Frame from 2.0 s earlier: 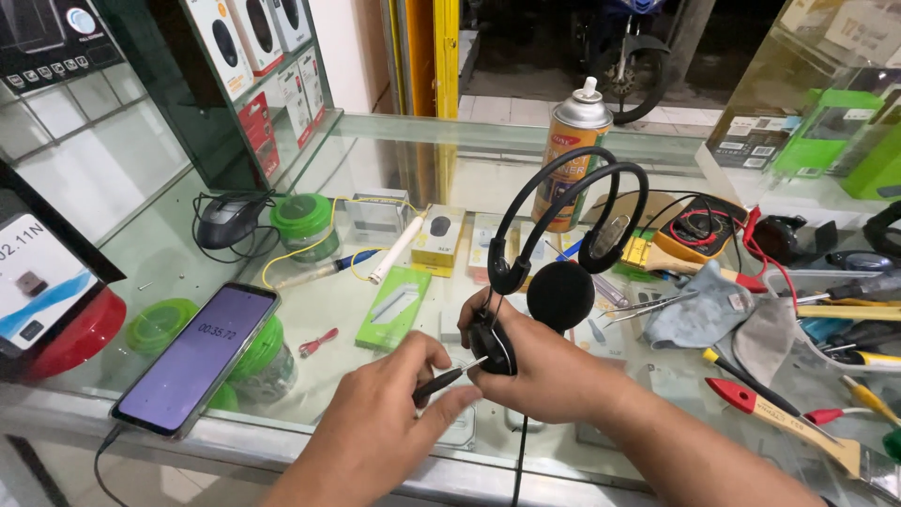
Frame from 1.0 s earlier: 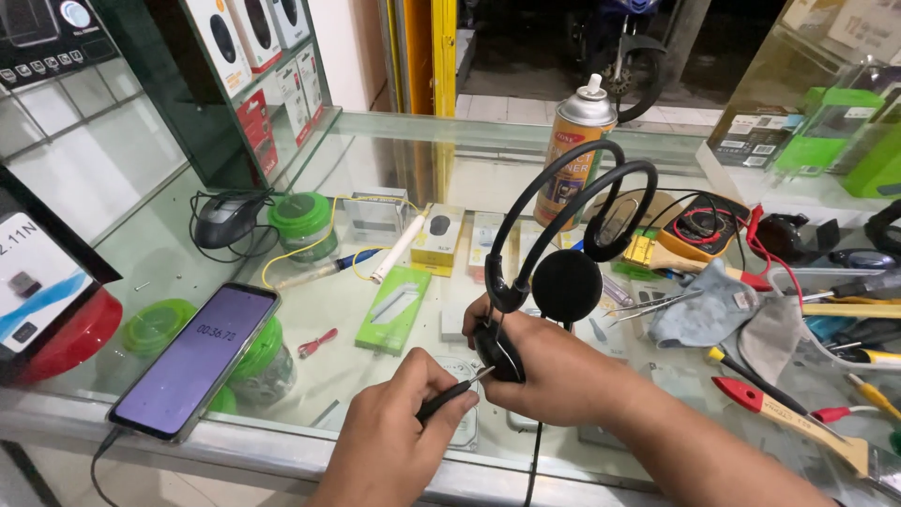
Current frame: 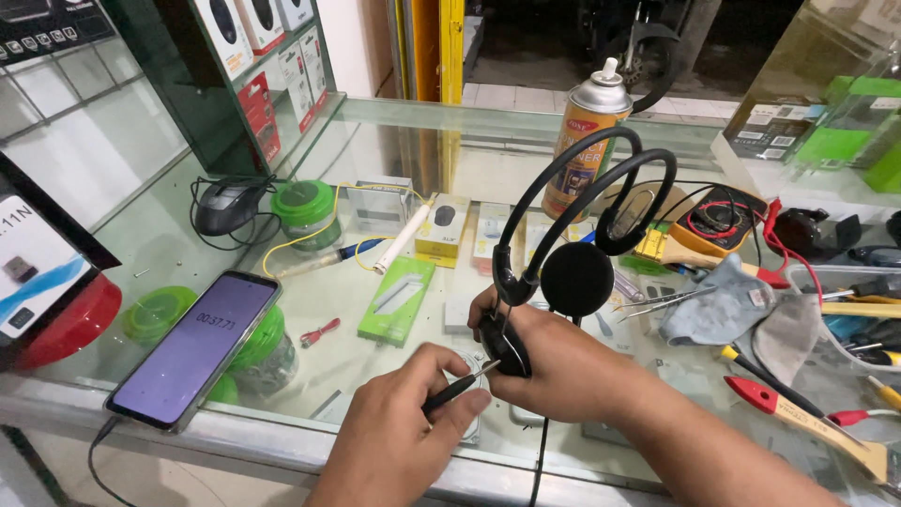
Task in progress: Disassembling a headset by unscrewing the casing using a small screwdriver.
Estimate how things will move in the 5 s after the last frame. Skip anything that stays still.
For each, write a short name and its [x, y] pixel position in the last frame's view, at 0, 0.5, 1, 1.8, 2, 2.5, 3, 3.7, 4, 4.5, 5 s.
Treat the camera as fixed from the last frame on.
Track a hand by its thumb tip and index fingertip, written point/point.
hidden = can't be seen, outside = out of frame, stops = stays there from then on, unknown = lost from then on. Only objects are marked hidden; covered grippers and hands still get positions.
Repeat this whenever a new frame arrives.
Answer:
small black screwdriver: [455, 389] [453, 388] [474, 371] [461, 380] [474, 372] [462, 381] [472, 373] [461, 379] [473, 372] [460, 382] [466, 376]
left hand: [482, 396]/[460, 382] [467, 396]/[445, 387] [458, 375]/[460, 394] [480, 396]/[448, 375] [460, 369]/[449, 396] [480, 395]/[447, 378] [467, 381]/[452, 397] [482, 397]/[458, 373] [461, 378]/[452, 398] [488, 402]/[459, 378] [469, 385]/[451, 397]

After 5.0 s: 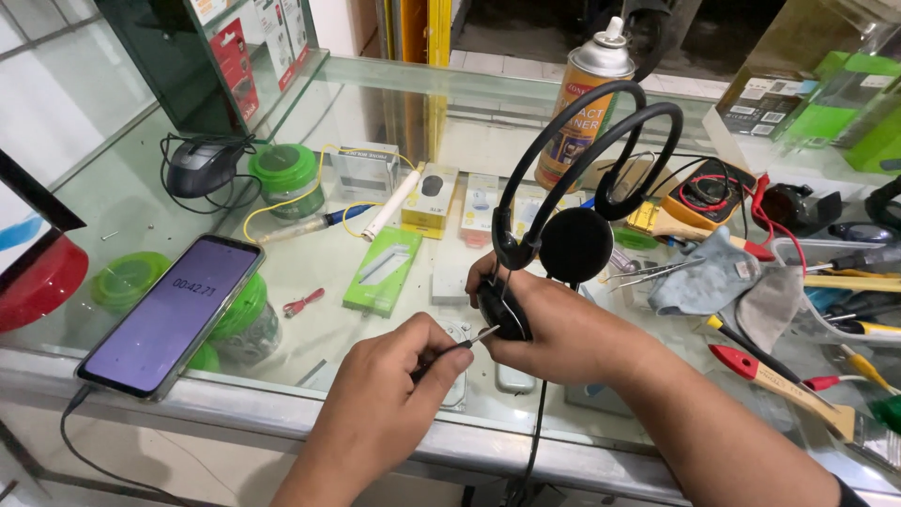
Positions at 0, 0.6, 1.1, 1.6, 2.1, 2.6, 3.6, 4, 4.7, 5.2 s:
black wired headset: [548, 239] [571, 229] [558, 235] [559, 235] [561, 235] [560, 236] [579, 228] stops
small black screwdriver: [459, 348] [447, 337] [447, 342] [465, 352] [499, 357] [499, 354] [490, 345] [485, 347] [470, 353] [468, 356]
left hand: [462, 357]/[443, 369] [437, 346]/[439, 355] [436, 349]/[442, 348] [462, 364]/[466, 347] [483, 366]/[490, 352] [474, 359]/[481, 354] [487, 360]/[450, 375] [484, 355]/[450, 367] [494, 378]/[451, 343] [474, 367]/[451, 355]
right hand: [494, 342]/[474, 300] [525, 336]/[495, 206] [519, 350]/[485, 273] [618, 226]/[498, 276] [578, 223]/[500, 282] [512, 267]/[494, 286] [522, 265]/[502, 274] stops

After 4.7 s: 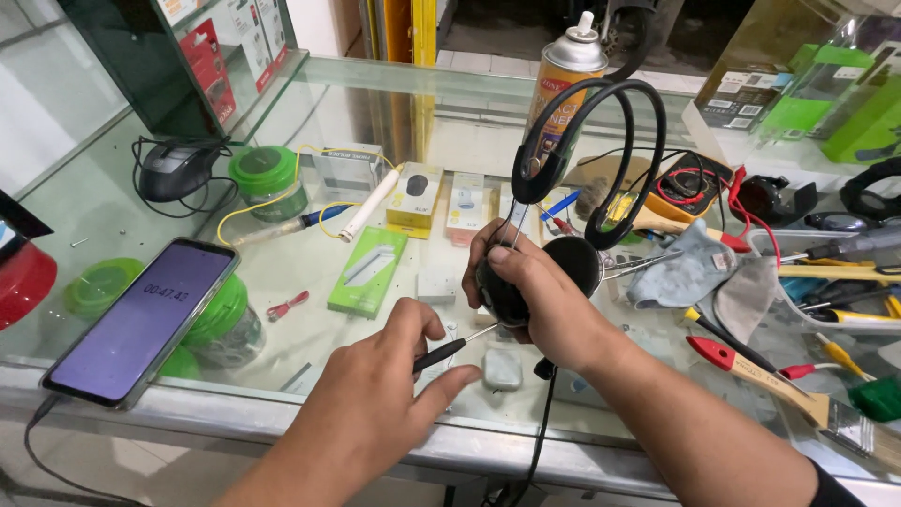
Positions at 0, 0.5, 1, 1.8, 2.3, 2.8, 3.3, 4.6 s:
black wired headset: [555, 221] [552, 222] [548, 223] [556, 218] [535, 231] [534, 235] [525, 240] [565, 236]
small black screwdriver: [446, 351] [443, 354] [444, 353] [428, 344] [414, 337] [400, 336] [395, 336] [459, 344]
left hand: [470, 376]/[427, 342] [449, 365]/[426, 354] [455, 362]/[427, 364] [440, 353]/[413, 354] [425, 343]/[404, 344] [409, 345]/[390, 343] [403, 345]/[389, 339] [446, 361]/[440, 328]
right hand: [494, 255]/[474, 263] [491, 260]/[472, 266] [489, 262]/[471, 270] [492, 257]/[473, 262] [485, 268]/[473, 283] [483, 275]/[471, 292] [476, 289]/[458, 308] [567, 291]/[467, 294]

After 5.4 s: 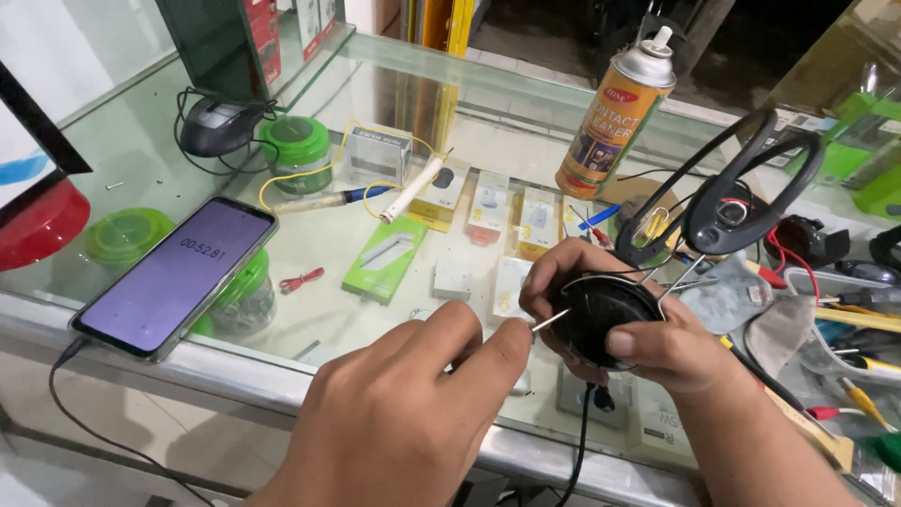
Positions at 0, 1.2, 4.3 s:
black wired headset: [673, 253] [661, 307] [698, 352]
small black screwdriver: [532, 330] [483, 333] hidden
left hand: [466, 370]/[511, 332] [478, 349]/[459, 351] unknown
right hand: [615, 342]/[536, 293] [518, 367]/[509, 318] [494, 386]/[452, 355]

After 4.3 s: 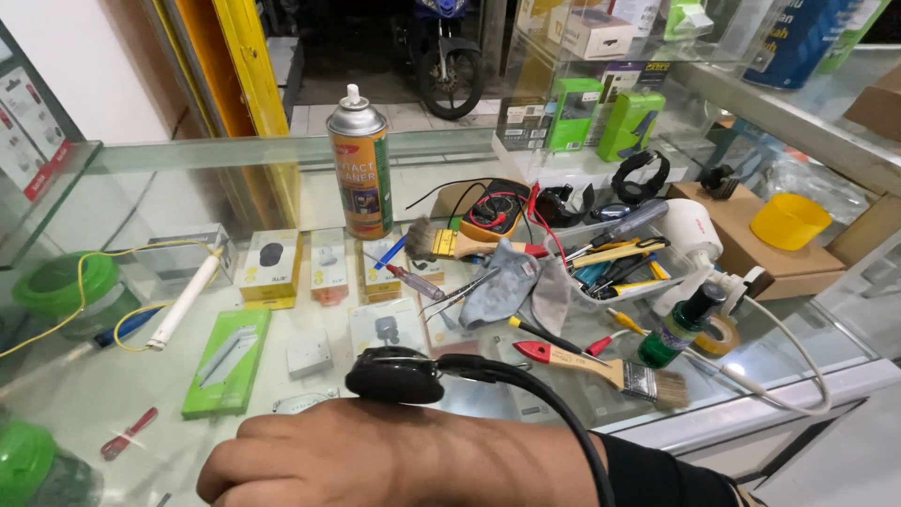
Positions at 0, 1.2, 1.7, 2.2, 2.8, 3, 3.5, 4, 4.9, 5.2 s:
black wired headset: [458, 369] [426, 440] [437, 387] [443, 425] [433, 415] [433, 425] [433, 424] [433, 419] [433, 413] [438, 405]
small black screwdriver: hidden [204, 500] [247, 430] [242, 475] [228, 486] [212, 503] [248, 474] [215, 500] [214, 500] [220, 484]
right hand: outside/[209, 499] [263, 486]/[230, 462] [295, 447]/[275, 401] [291, 459]/[253, 442] [267, 491]/[247, 446] [268, 492]/[244, 452] [273, 492]/[246, 449] [277, 485]/[227, 398] [280, 483]/[233, 405] [284, 468]/[255, 415]

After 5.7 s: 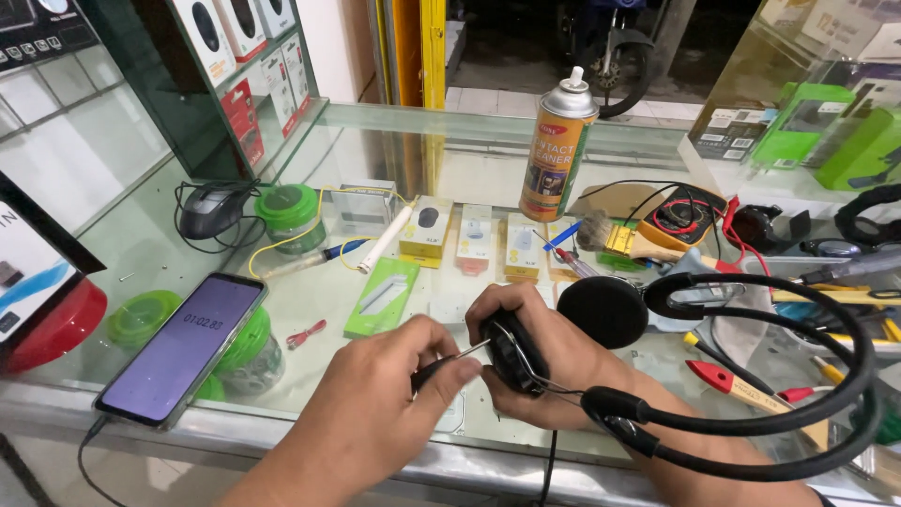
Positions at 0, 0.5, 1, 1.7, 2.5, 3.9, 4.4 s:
black wired headset: [642, 363] [638, 366] [629, 360] [627, 342] [627, 344] [619, 349] [616, 348]
small black screwdriver: [442, 365] [444, 367] [434, 367] [439, 350] [437, 352] [413, 386] [417, 384]
left hand: [463, 365]/[427, 374] [459, 374]/[436, 383] [448, 381]/[427, 354] [461, 370]/[437, 342] [451, 357]/[432, 359] [437, 387]/[414, 382] [444, 382]/[431, 376]
right hand: [487, 375]/[480, 319] [487, 377]/[485, 330] [479, 375]/[477, 327] [481, 360]/[481, 313] [479, 365]/[475, 320] [452, 390]/[474, 327] [453, 385]/[472, 326]

